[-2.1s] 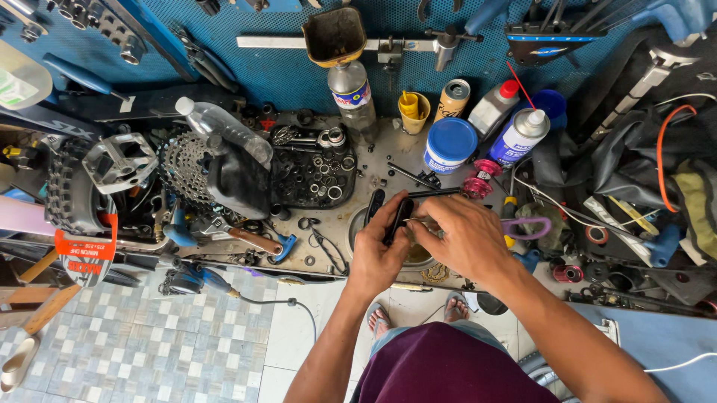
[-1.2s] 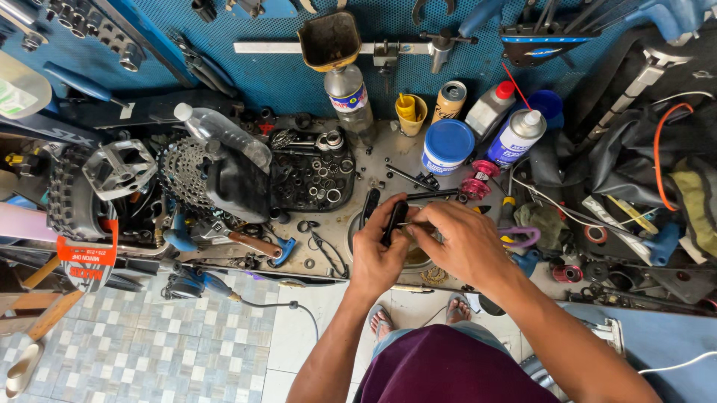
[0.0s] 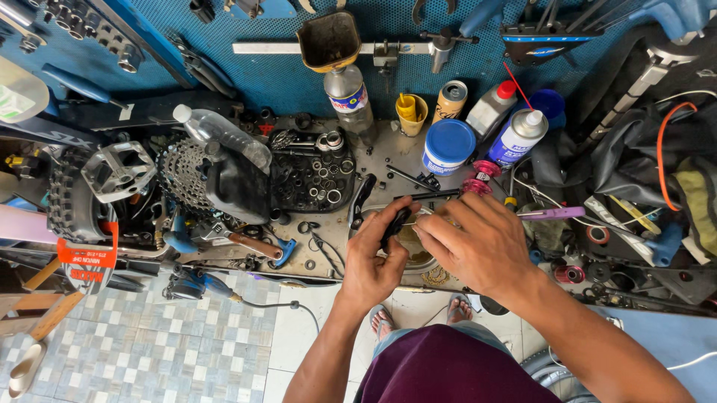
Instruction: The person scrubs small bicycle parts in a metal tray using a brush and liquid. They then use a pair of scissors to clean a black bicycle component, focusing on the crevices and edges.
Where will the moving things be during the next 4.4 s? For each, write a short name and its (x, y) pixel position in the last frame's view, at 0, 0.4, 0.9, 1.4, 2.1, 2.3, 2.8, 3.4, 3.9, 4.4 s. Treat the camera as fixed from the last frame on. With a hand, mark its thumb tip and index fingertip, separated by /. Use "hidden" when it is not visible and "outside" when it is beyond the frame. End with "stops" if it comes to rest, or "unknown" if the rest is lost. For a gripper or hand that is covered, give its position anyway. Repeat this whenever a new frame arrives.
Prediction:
black bicycle suspension link: (394, 224) (388, 214) (387, 212) (383, 209) (385, 211) (384, 216) (388, 221) (392, 209) (392, 208) (398, 216)
purple-handled scissors: (527, 215) (520, 256) hidden hidden hidden (510, 242) (521, 230) (527, 219) (536, 223) (535, 239)
left hand: (391, 242)/(403, 198) (394, 227)/(389, 187) (395, 221)/(382, 184) (389, 220)/(378, 185) (391, 223)/(381, 188) (384, 222)/(383, 188) (381, 218)/(389, 200) (391, 222)/(393, 197) (389, 225)/(395, 200) (388, 231)/(396, 205)
right hand: (421, 230)/(424, 222) (418, 230)/(423, 223) (406, 223)/(413, 217) (401, 221)/(403, 216) (400, 222)/(402, 218) (412, 223)/(415, 216) (415, 219)/(413, 206) (419, 222)/(420, 211) (423, 226)/(433, 224) (419, 231)/(431, 230)

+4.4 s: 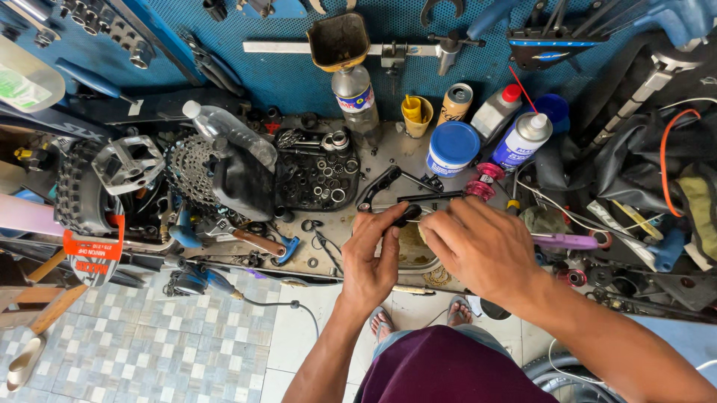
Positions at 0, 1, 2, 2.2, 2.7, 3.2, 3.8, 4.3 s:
black bicycle suspension link: (403, 214) (399, 224) (404, 238) (402, 237) (396, 223) (383, 219) (382, 223) (391, 226)
purple-handled scissors: (540, 240) (530, 204) (494, 149) (490, 152) (486, 165) (479, 182) (509, 206) (478, 212)
left hand: (393, 229)/(401, 203) (415, 237)/(408, 203) (424, 249)/(415, 224) (424, 249)/(413, 225) (418, 234)/(408, 213) (379, 227)/(380, 207) (378, 219)/(384, 212) (383, 214)/(393, 208)
right hand: (424, 230)/(435, 228) (434, 226)/(427, 213) (424, 234)/(425, 225) (419, 235)/(421, 223) (417, 225)/(417, 212) (422, 219)/(414, 215) (430, 205)/(425, 197) (415, 219)/(412, 212)

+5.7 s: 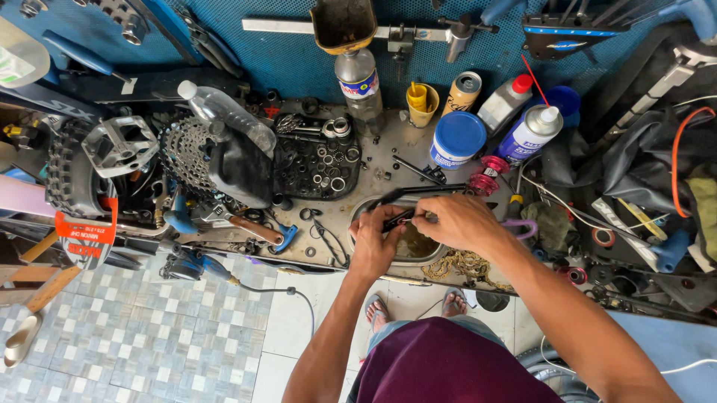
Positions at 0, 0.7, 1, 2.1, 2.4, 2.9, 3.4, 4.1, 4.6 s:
purple-handled scissors: (509, 227) (498, 236) (495, 243) hidden hidden hidden hidden (484, 211) (479, 216)
left hand: (404, 229)/(398, 212) (400, 227)/(394, 213) (396, 233)/(393, 221) (393, 220)/(393, 205) (394, 218)/(392, 204) (399, 224)/(396, 209) stops
right hand: (416, 225)/(422, 220) (408, 227)/(421, 223) (408, 233)/(418, 230) (405, 226)/(404, 226) (407, 228)/(406, 229) (406, 229)/(406, 227) (407, 235)/(405, 237) (419, 226)/(422, 223) (417, 230)/(416, 228)

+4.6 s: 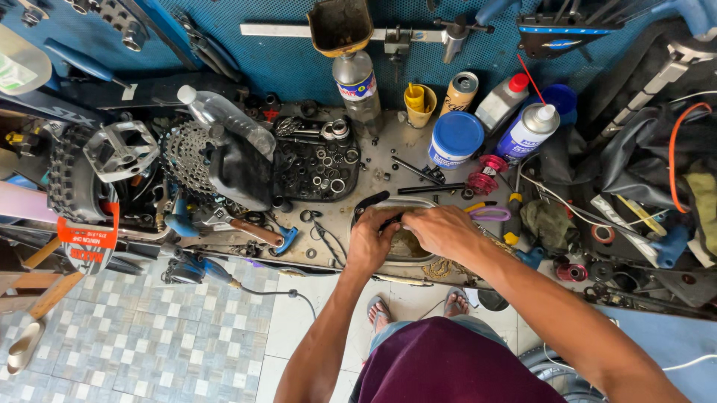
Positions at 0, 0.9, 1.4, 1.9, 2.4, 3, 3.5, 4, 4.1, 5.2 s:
black bicycle suspension link: (383, 213) (373, 200) (379, 201) (375, 205) (370, 210) (396, 217) (378, 219) (368, 225) (368, 224) (370, 217)
purple-handled scissors: (479, 214) (505, 229) (498, 230) (501, 236) (464, 200) (512, 200) (477, 194) (464, 201) stops
left hand: (397, 225)/(397, 209) (372, 206)/(371, 199) (381, 209)/(385, 197) (374, 211)/(378, 203) (374, 211)/(374, 204) (408, 225)/(395, 208) (388, 230)/(377, 207) (378, 225)/(369, 211) (377, 224)/(368, 210) (379, 213)/(370, 204)
right hand: (417, 229)/(416, 226) (430, 204)/(427, 200) (419, 207)/(418, 194) (431, 206)/(434, 191) (456, 203)/(454, 189) (427, 206)/(423, 200) (406, 208)/(405, 203) (386, 212)/(386, 203) stops

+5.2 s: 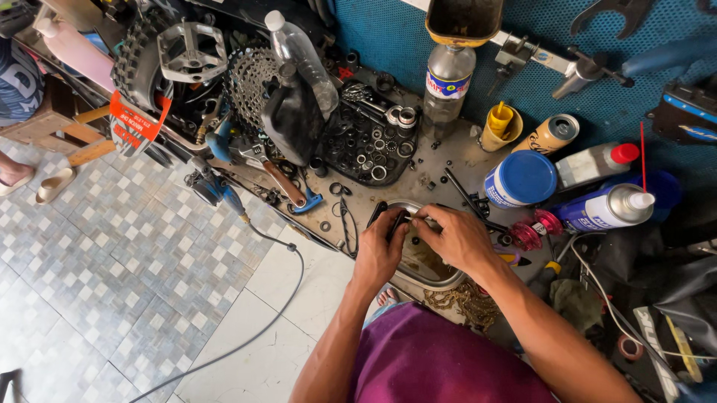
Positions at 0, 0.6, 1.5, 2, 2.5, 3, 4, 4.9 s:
black bicycle suspension link: (394, 224) (393, 222) (399, 226) (400, 227) (386, 207) (396, 213) (392, 219) (392, 229)
purple-handled scissors: (499, 252) (487, 255) (484, 179) (482, 174) (505, 218) hidden hidden (494, 246)
left hand: (405, 225)/(401, 211) (403, 224)/(401, 214) (407, 234)/(403, 219) (407, 237)/(403, 222) (395, 213)/(388, 198) (403, 215)/(395, 200) (399, 221)/(394, 208) (402, 229)/(398, 217)
right hand: (416, 224)/(419, 218) (413, 224)/(416, 223) (421, 220)/(419, 215) (415, 229)/(421, 218) (427, 209)/(430, 206) (413, 212)/(418, 212) (410, 220)/(412, 217) (415, 229)/(418, 223)

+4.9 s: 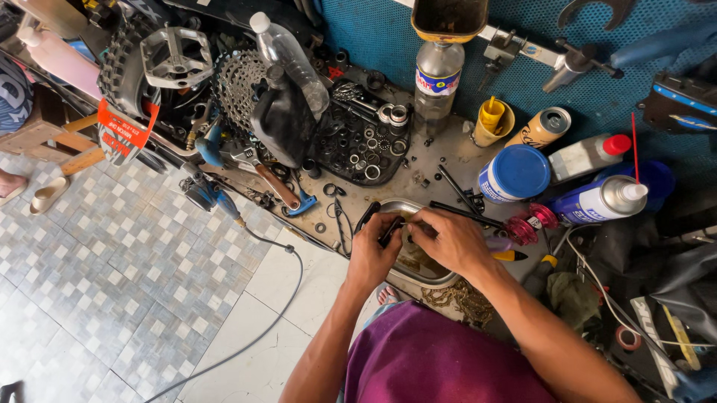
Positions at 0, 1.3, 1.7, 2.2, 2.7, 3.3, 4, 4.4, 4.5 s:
black bicycle suspension link: (389, 229) (382, 228) (385, 237) (391, 244) (403, 250) (404, 253) (396, 249) stops
purple-handled scissors: (492, 243) (500, 221) (513, 237) (495, 238) (496, 243) (496, 236) (489, 178) (478, 180) (476, 179)
left hand: (399, 230)/(394, 218) (392, 235)/(387, 215) (369, 216)/(382, 208) (382, 219)/(395, 214) (390, 222)/(397, 215) (396, 227)/(404, 231) (393, 229)/(395, 227) (397, 227)/(402, 221) (397, 227)/(402, 221)
right hand: (411, 229)/(415, 222) (441, 234)/(425, 223) (432, 219)/(428, 210) (410, 222)/(412, 214) (410, 224)/(410, 215) (404, 224)/(409, 222) (426, 217)/(413, 210) (418, 221)/(412, 212) (418, 222)/(414, 214)

